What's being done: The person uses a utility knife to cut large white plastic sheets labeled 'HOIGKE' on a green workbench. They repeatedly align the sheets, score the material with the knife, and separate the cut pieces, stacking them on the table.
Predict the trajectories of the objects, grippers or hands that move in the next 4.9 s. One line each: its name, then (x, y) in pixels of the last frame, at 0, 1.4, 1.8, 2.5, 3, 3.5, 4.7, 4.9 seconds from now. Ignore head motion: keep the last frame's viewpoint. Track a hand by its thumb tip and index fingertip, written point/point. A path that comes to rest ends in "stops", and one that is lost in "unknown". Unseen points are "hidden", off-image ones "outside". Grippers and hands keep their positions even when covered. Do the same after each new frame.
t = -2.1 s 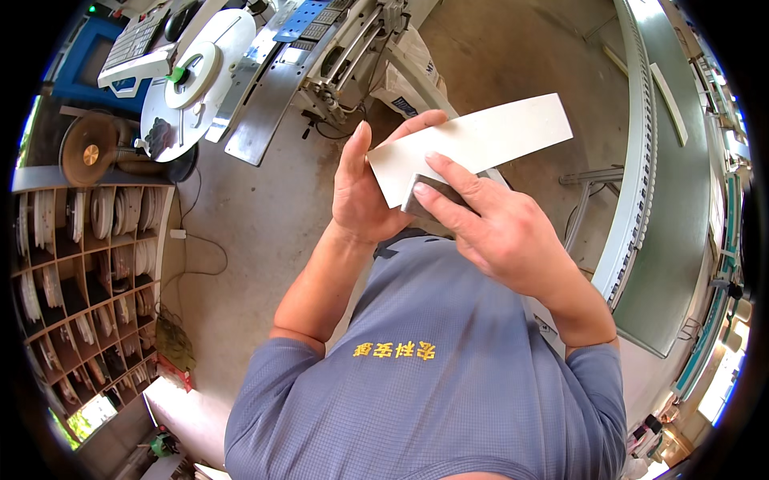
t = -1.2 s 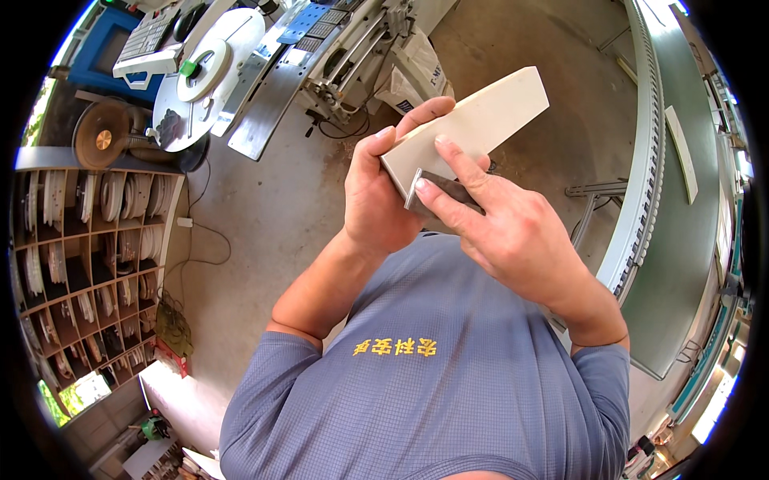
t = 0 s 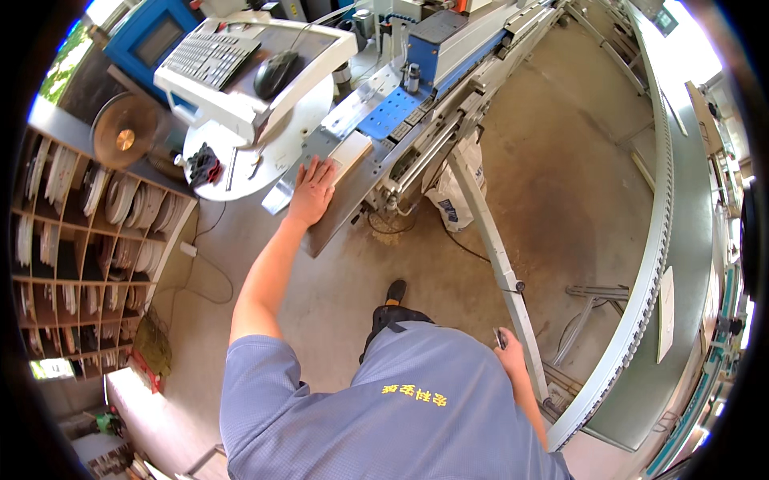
dark metal utility knife: (500, 338) (577, 430) (565, 427) (546, 440) (505, 477) (491, 467) (497, 477) (503, 479)
white HOIGKE panel with orange print: (666, 312) (666, 312) (666, 312) (579, 443) (545, 462) (527, 460) (543, 463) (545, 466)
left hand: (331, 188)/(333, 164) (393, 294)/(386, 282) (442, 318)/(433, 306) (467, 320)/(461, 312) (482, 314)/(476, 305) (484, 311)/(478, 303) (448, 331)/(444, 322) (462, 333)/(460, 323)
right hand: (496, 349)/(501, 330) (593, 423)/(586, 421) (581, 423)/(573, 424) (561, 437)/(557, 434) (516, 469)/(508, 470) (499, 460)/(489, 464) (506, 469)/(499, 474) (517, 470)/(508, 475)

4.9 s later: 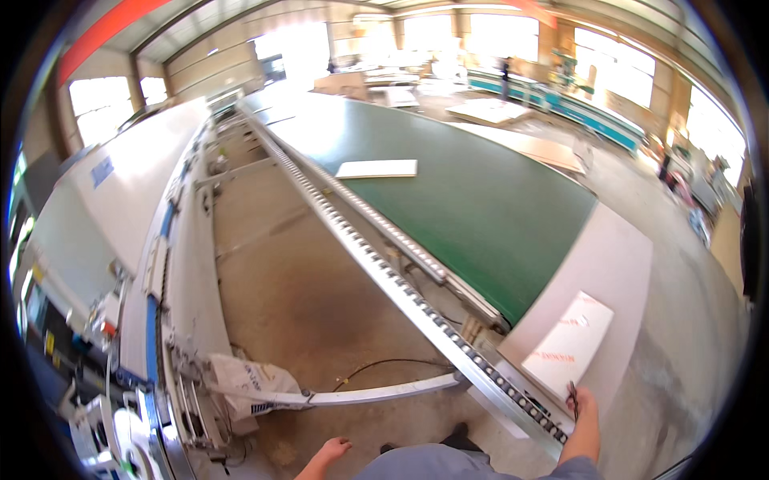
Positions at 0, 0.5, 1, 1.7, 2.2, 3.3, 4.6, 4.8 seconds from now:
dark metal utility knife: (573, 400) (581, 441) outside (615, 415) (612, 411) (598, 432) (599, 407) (603, 400)
white HOIGKE panel with orange print: (570, 347) (588, 360) (607, 356) (574, 386) (550, 404) (549, 405) (619, 360) (620, 357)
white HOIGKE panel with orange print: (377, 169) (377, 169) (377, 169) (377, 169) (377, 169) (377, 169) (572, 317) (564, 305)
left hand: (349, 446)/(347, 442) (499, 405)/(498, 391) (579, 380)/(587, 361) unknown
right hand: (564, 385)/(568, 394) (598, 405)/(599, 409) (595, 466)/(589, 468) (618, 421)/(615, 411) (616, 417)/(610, 412) (598, 440)/(594, 433) (593, 407)/(609, 398) (597, 400)/(612, 390)

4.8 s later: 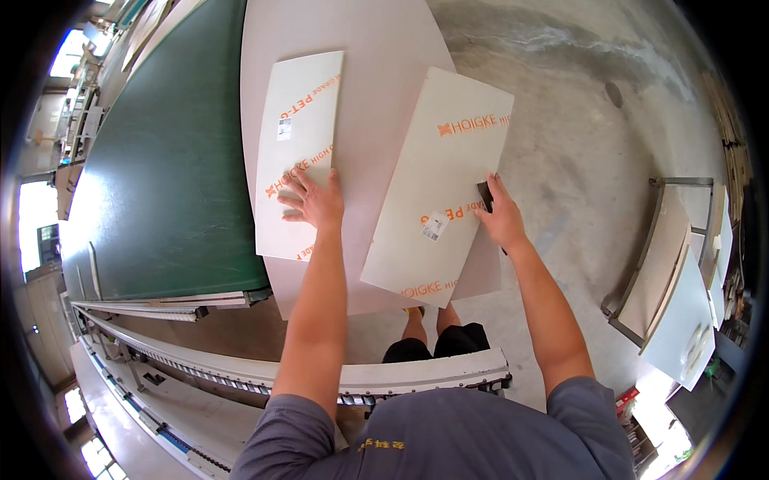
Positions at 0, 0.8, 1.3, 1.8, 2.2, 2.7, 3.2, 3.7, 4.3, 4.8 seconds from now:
dark metal utility knife: (488, 202) (446, 133) (430, 114) (563, 234) (563, 196) (544, 232) (562, 186) (540, 271) (530, 159) (517, 194)
white HOIGKE panel with orange print: (440, 186) (407, 151) (400, 148) (423, 167) (432, 175) (431, 175) (431, 176) (431, 175) (389, 137) (386, 141)
white HOIGKE panel with orange print: (297, 150) (319, 178) (350, 218) (391, 257) (391, 266) (390, 266) (388, 266) (388, 265) (407, 235) (407, 235)
left hand: (334, 175)/(297, 170) (354, 230)/(318, 213) (410, 237)/(402, 196) (418, 218)/(406, 185) (411, 230)/(409, 196) (412, 229)/(410, 195) (411, 230)/(408, 195) (412, 227)/(408, 194) (398, 193)/(371, 170) (399, 192)/(372, 169)
right hand: (477, 212)/(491, 174) (444, 143)/(433, 109) (445, 121)/(423, 96) (557, 222)/(559, 195) (553, 192)/(547, 182) (540, 237)/(530, 227) (559, 188)/(547, 176) (534, 265)/(529, 239) (526, 163)/(511, 144) (530, 209)/(519, 204)

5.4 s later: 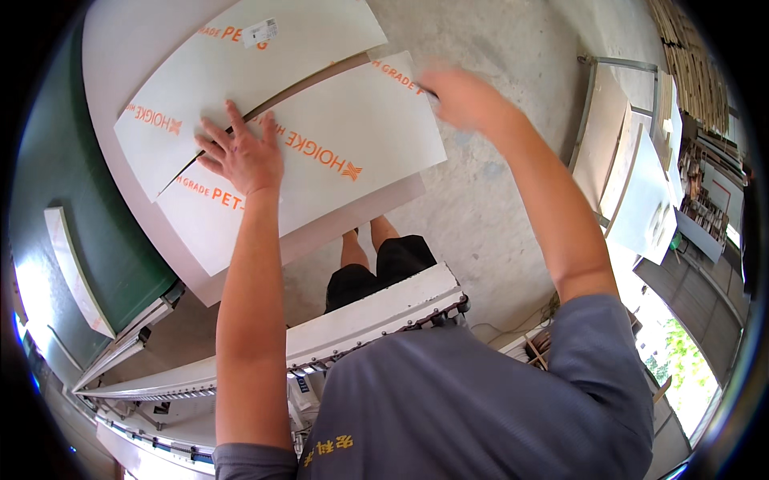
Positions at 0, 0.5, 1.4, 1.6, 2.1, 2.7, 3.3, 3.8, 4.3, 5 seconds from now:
dark metal utility knife: (431, 94) (445, 87) (143, 65) (168, 41) (481, 168) (447, 59) hidden hidden (468, 179) (537, 147)
white HOIGKE panel with orange print: (244, 66) (228, 109) (224, 92) stops
white HOIGKE panel with orange print: (303, 158) (283, 198) (310, 247) stops
white HOIGKE panel with orange print: (75, 274) (75, 274) (102, 194) (108, 184) (272, 160) (307, 149) (307, 149) (319, 144) (318, 143) (208, 161)
left hand: (271, 117)/(231, 102) (265, 155)/(228, 142) (133, 261)/(126, 271) (130, 262)/(134, 268) (218, 217)/(191, 216) (288, 165)/(269, 127) (284, 162)/(267, 124) (283, 161)/(268, 125) (300, 126)/(278, 83) (124, 208)/(130, 189)
right hand: (446, 110)/(426, 93) (448, 102)/(432, 54) (123, 74)/(128, 70) (151, 53)/(155, 46) (474, 163)/(465, 124) (469, 68)/(433, 49) (499, 194)/(475, 181) (462, 126)/(445, 115) (467, 180)/(453, 146) (537, 140)/(537, 95)

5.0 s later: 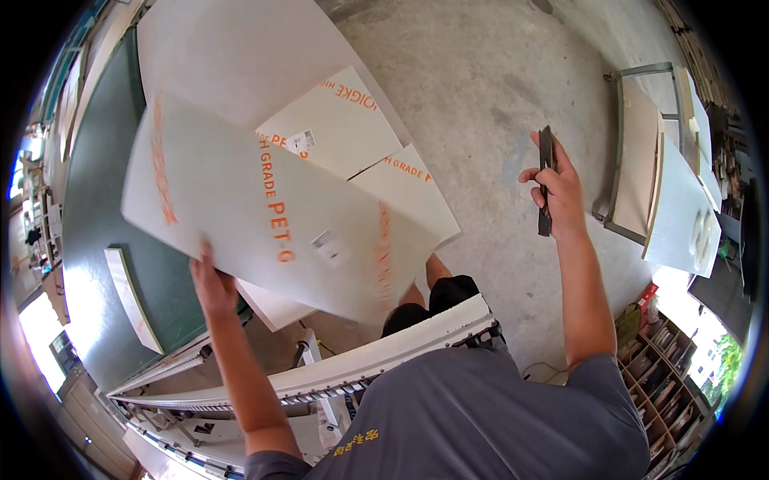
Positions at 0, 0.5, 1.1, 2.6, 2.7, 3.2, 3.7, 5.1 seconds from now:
dark metal utility knife: (546, 180) (517, 183) (443, 152) (447, 157) (446, 159) (450, 160) (453, 139) (424, 122)
white HOIGKE panel with orange print: (276, 210) (345, 219) (334, 225) (326, 230) (325, 231) (328, 229) (340, 224) (355, 211)
white HOIGKE panel with orange print: (131, 300) (131, 300) (131, 300) (210, 179) (208, 175) (212, 115) (275, 135) (284, 132)
left hand: (206, 242)/(210, 228) (321, 284)/(327, 276) (187, 242)/(164, 256) (188, 175)/(170, 182) (166, 162)/(165, 179) (160, 83)/(163, 89) (242, 95)/(229, 93) (321, 184)/(293, 156)
right hand: (542, 174)/(541, 132) (512, 181)/(510, 140) (454, 166)/(433, 133) (448, 172)/(438, 134) (450, 171)/(437, 135) (455, 172)/(442, 135) (464, 154)/(442, 117) (449, 125)/(430, 123)

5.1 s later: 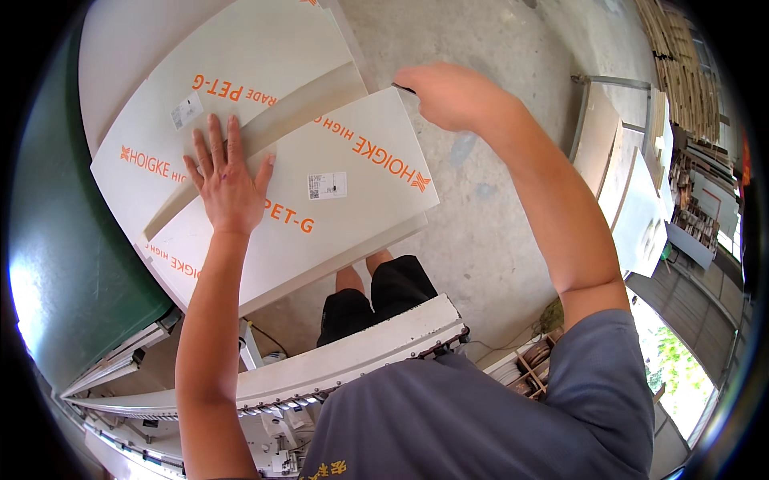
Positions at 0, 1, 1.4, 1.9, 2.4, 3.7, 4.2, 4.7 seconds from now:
dark metal utility knife: (406, 89) (434, 173) (420, 123) (426, 127) (428, 125) (425, 112) (430, 108) (418, 98)
white HOIGKE panel with orange print: (306, 192) (318, 186) (315, 186) (316, 184) (320, 180) hidden (328, 176) (307, 186)
right hand: (439, 99)/(411, 92) (419, 171)/(415, 167) (402, 112)/(397, 117) (404, 125)/(402, 122) (405, 124)/(403, 121) (416, 125)/(411, 121) (427, 122)/(422, 110) (437, 100)/(413, 92)

